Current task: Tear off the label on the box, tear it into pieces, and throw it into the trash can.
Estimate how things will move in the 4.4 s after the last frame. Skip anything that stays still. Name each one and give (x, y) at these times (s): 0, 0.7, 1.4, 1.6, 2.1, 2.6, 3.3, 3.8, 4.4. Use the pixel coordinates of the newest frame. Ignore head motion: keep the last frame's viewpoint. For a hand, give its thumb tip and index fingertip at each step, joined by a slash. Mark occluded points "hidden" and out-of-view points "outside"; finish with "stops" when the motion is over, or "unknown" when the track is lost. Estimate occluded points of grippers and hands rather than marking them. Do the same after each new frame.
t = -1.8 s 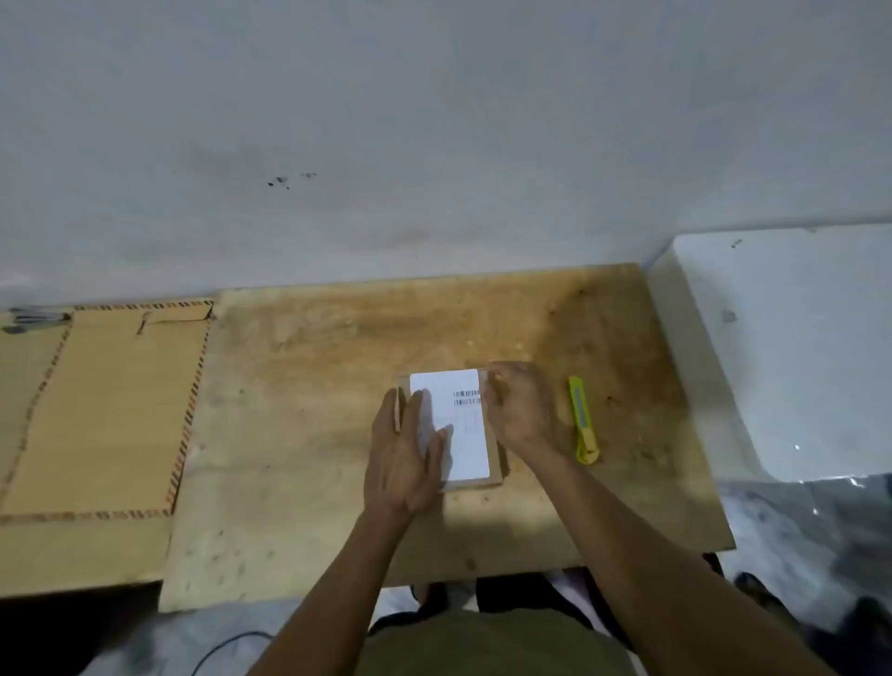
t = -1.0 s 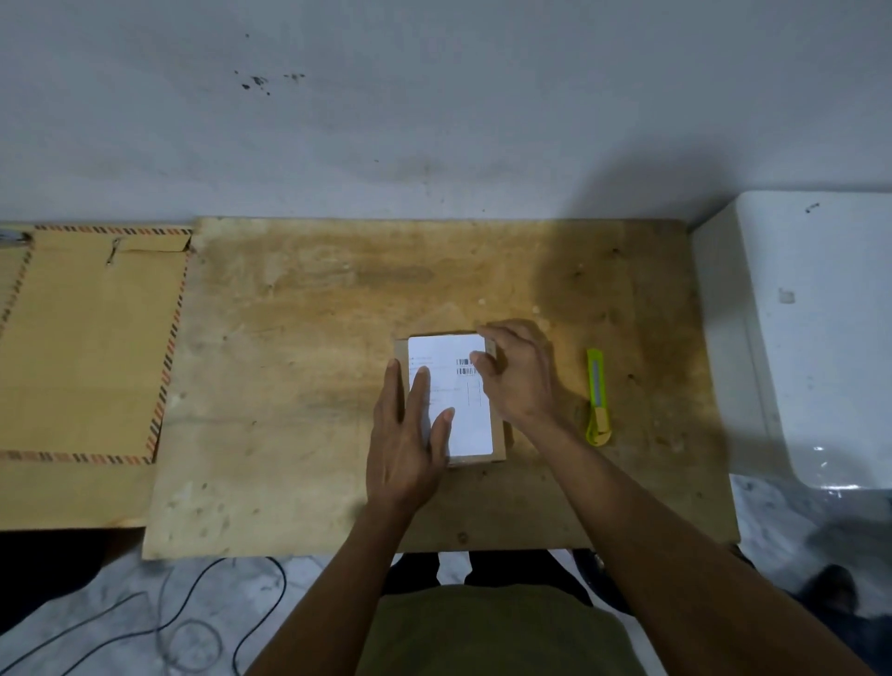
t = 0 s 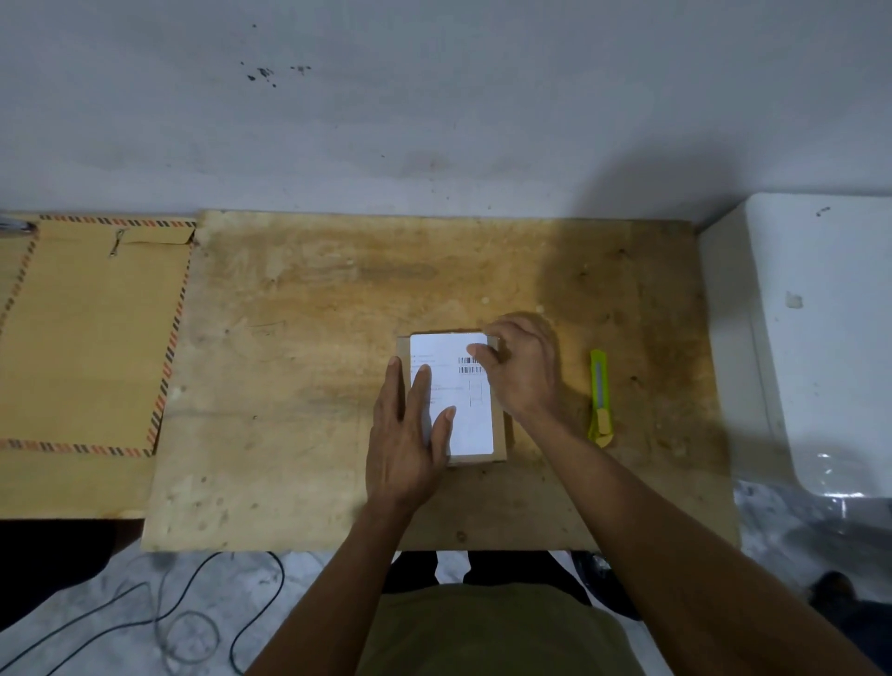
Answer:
white paper shipping label: (452, 394) (449, 392) (446, 390) (442, 390) (444, 393) (455, 393) (456, 410) (470, 385) (483, 367)
left hand: (446, 412)/(420, 365) (445, 412)/(421, 367) (449, 410)/(422, 368) (447, 408)/(421, 366) (446, 409)/(417, 369) (448, 408)/(392, 364) (446, 409)/(404, 369) (436, 416)/(404, 374) (436, 418)/(407, 379)
right hand: (477, 345)/(488, 333) (482, 341)/(485, 338) (483, 358)/(482, 359) (474, 358)/(471, 364) (475, 352)/(469, 357) (498, 345)/(494, 351) (479, 385)/(484, 373) (507, 360)/(512, 372) (535, 353)/(527, 362)

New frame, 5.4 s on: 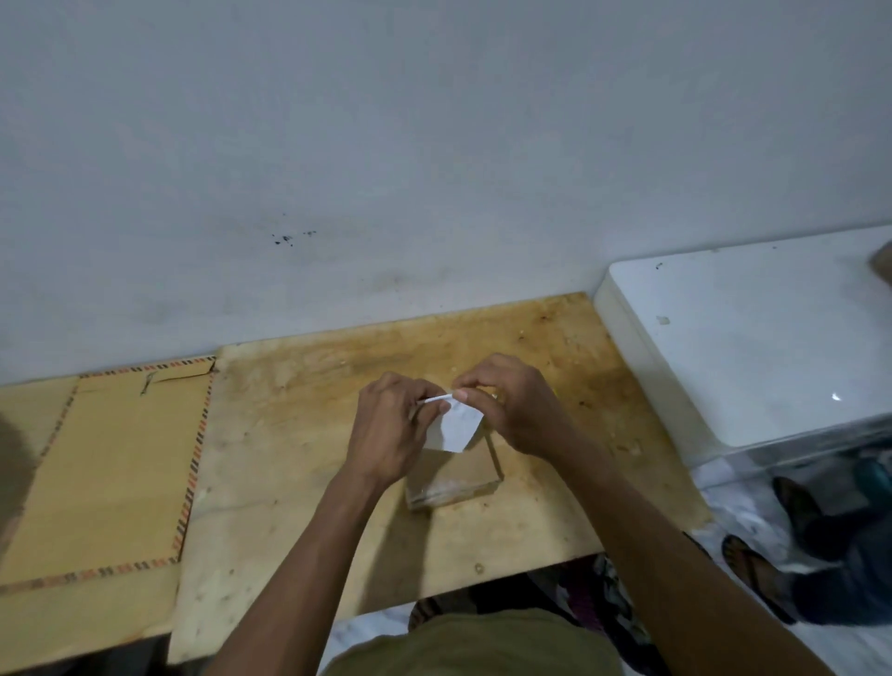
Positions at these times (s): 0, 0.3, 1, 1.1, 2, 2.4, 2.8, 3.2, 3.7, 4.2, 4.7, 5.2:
white paper shipping label: (453, 424) (446, 431) (399, 398) (400, 392) (475, 403) (519, 409) (637, 429) (750, 427) (833, 546) (770, 613) (713, 575) hidden
torn white label piece: hidden hidden (497, 387) (492, 381) hidden hidden hidden outside outside (843, 657) hidden hidden
left hand: (442, 402)/(443, 402) (433, 388)/(436, 398) (378, 366)/(378, 377) (377, 363)/(377, 372) (466, 379)/(447, 361) (512, 385)/(509, 375) (635, 397)/(629, 401) (741, 402)/(741, 406) (820, 516)/(817, 512) (758, 581)/(751, 579) (733, 586)/(716, 563) (859, 610)/(832, 593)
right hand: (460, 394)/(455, 389) (460, 391)/(458, 391) (523, 362)/(521, 367) (519, 360)/(513, 363) (504, 356)/(504, 352) (530, 383)/(532, 380) (649, 398)/(654, 405) outside outside (868, 640)/(869, 644) (789, 611)/(797, 615) outside

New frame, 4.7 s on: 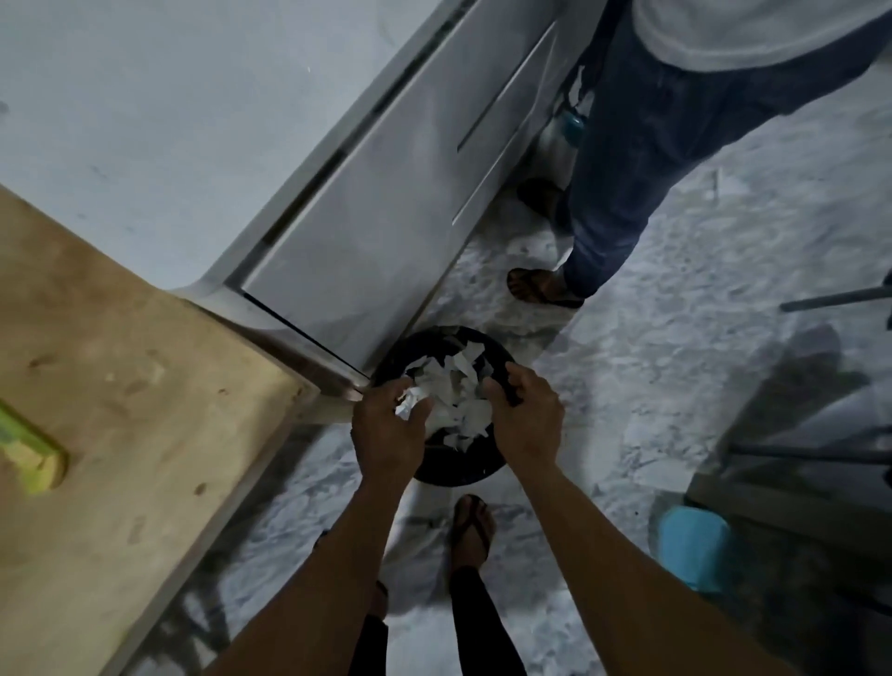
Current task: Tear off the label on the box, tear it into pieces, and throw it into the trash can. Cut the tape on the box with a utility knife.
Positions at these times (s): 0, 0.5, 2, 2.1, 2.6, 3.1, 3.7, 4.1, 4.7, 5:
yellow-green utility knife: (25, 446) (25, 446) (25, 446) (25, 446) outside outside outside outside outside outside
left hand: (432, 398)/(412, 384) (422, 433)/(398, 424) outside outside outside outside outside outside outside outside
right hand: (488, 379)/(505, 369) (532, 407)/(532, 416) outside outside outside outside outside outside outside outside

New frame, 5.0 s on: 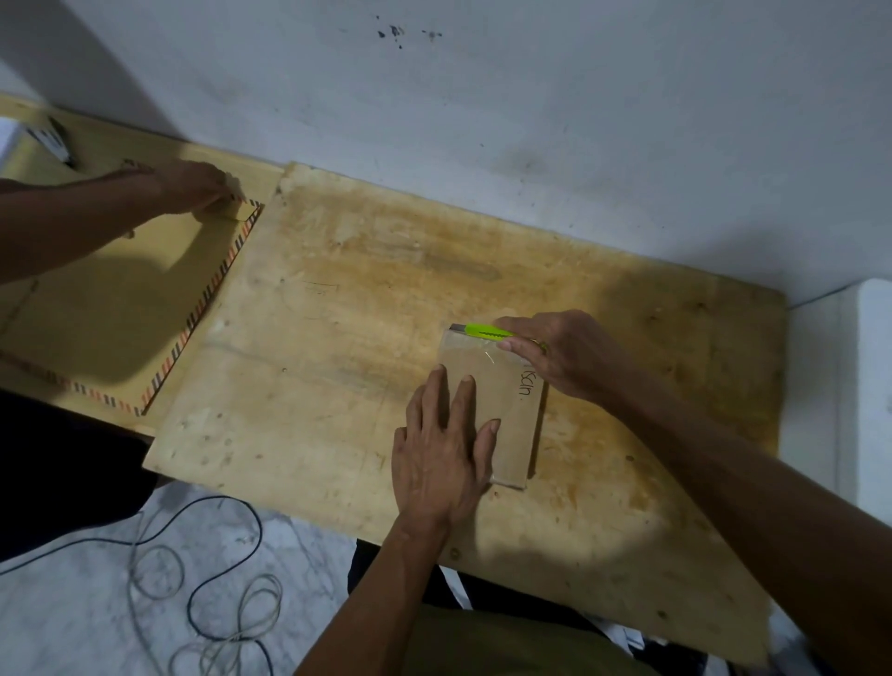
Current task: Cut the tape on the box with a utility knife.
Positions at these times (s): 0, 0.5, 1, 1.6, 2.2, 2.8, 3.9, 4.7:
small cardboard box: (485, 408) (485, 410) (485, 411) (486, 410) (487, 409) (487, 406) (483, 417) (501, 416)
yellow-green utility knife: (496, 334) (489, 336) (490, 336) (514, 342) (562, 355) (616, 379) (579, 463) (594, 371)
left hand: (492, 421)/(464, 380) (492, 422)/(464, 382) (491, 421)/(464, 382) (491, 422)/(465, 381) (490, 423)/(463, 383) (491, 424)/(463, 381) (498, 417)/(500, 324) (496, 433)/(465, 366)
right hand: (504, 340)/(496, 311) (496, 337)/(489, 311) (500, 341)/(496, 321) (523, 346)/(519, 335) (568, 357)/(555, 343) (614, 384)/(607, 365) (567, 460)/(554, 456) (586, 373)/(574, 387)

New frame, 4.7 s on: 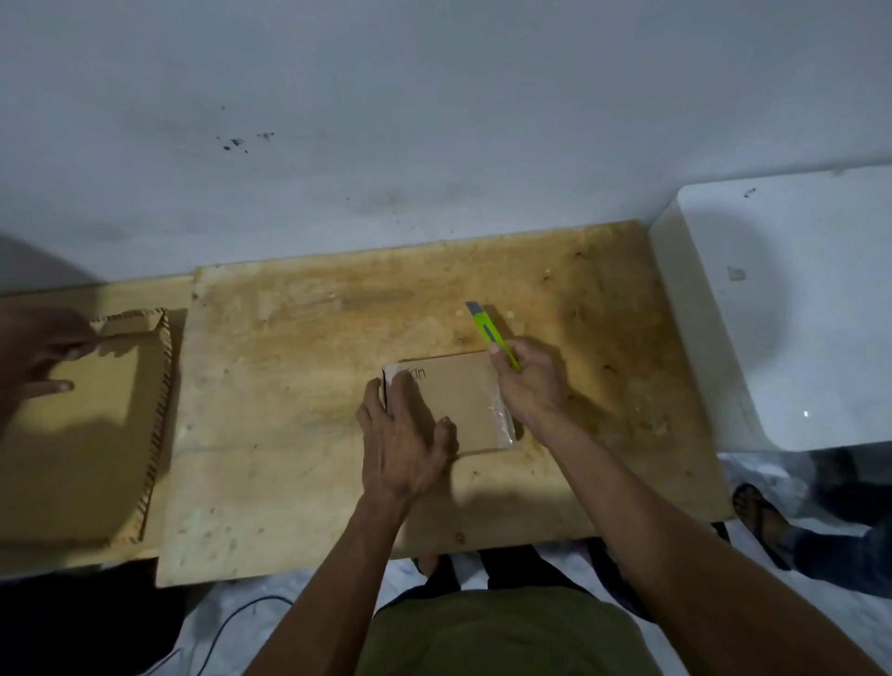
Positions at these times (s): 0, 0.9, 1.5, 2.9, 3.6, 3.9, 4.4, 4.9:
yellow-green utility knife: (495, 339) (515, 386) (516, 386) (519, 428) (522, 461) (524, 489) (560, 397) (562, 363)
left hand: (447, 420)/(403, 377) (471, 416)/(429, 365) stops
right hand: (495, 343)/(493, 357) (526, 402)/(533, 375) (520, 402)/(526, 370) (525, 465)/(530, 427) (527, 502)/(536, 469) (531, 530)/(534, 495) (577, 422)/(560, 418) (570, 383)/(571, 359)

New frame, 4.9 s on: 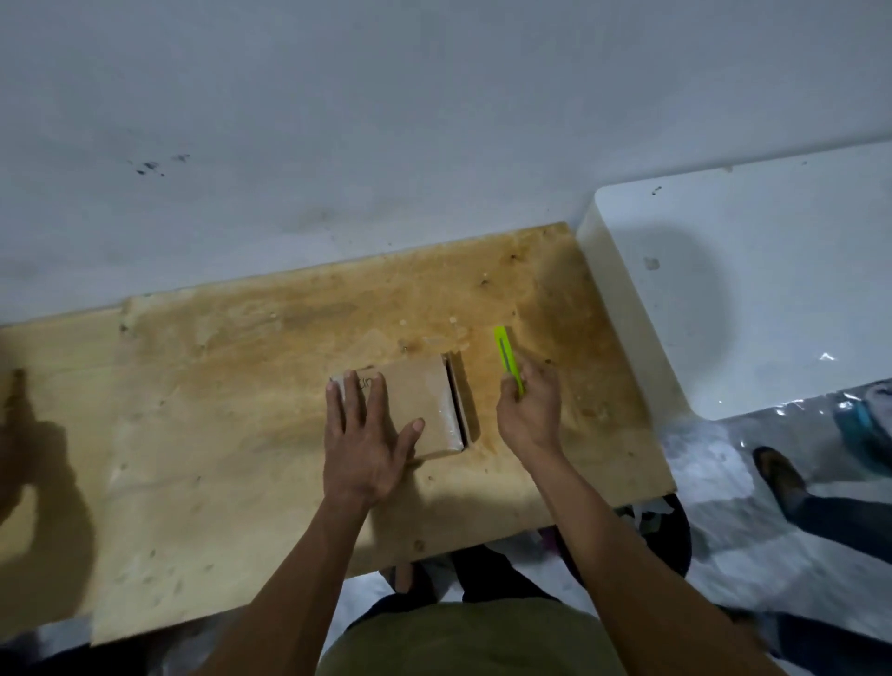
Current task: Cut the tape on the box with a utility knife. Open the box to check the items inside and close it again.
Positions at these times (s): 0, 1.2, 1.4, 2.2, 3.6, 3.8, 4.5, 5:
small cardboard box: (399, 410) (391, 423) (380, 441) (360, 429) (370, 372) (372, 372) (379, 384) (373, 377)
left hand: (418, 420)/(372, 373) (343, 424)/(306, 405) (330, 444)/(303, 422) (282, 415)/(285, 388) (328, 300)/(275, 269) (325, 303)/(284, 269) (354, 337)/(309, 311) (364, 381)/(331, 348)
right hand: (509, 378)/(510, 355) (441, 406)/(457, 378) (439, 432)/(453, 404) (434, 384)/(436, 360) (388, 273)/(395, 241) (391, 271)/(398, 242) (381, 331)/(407, 293) (387, 355)/(407, 317)

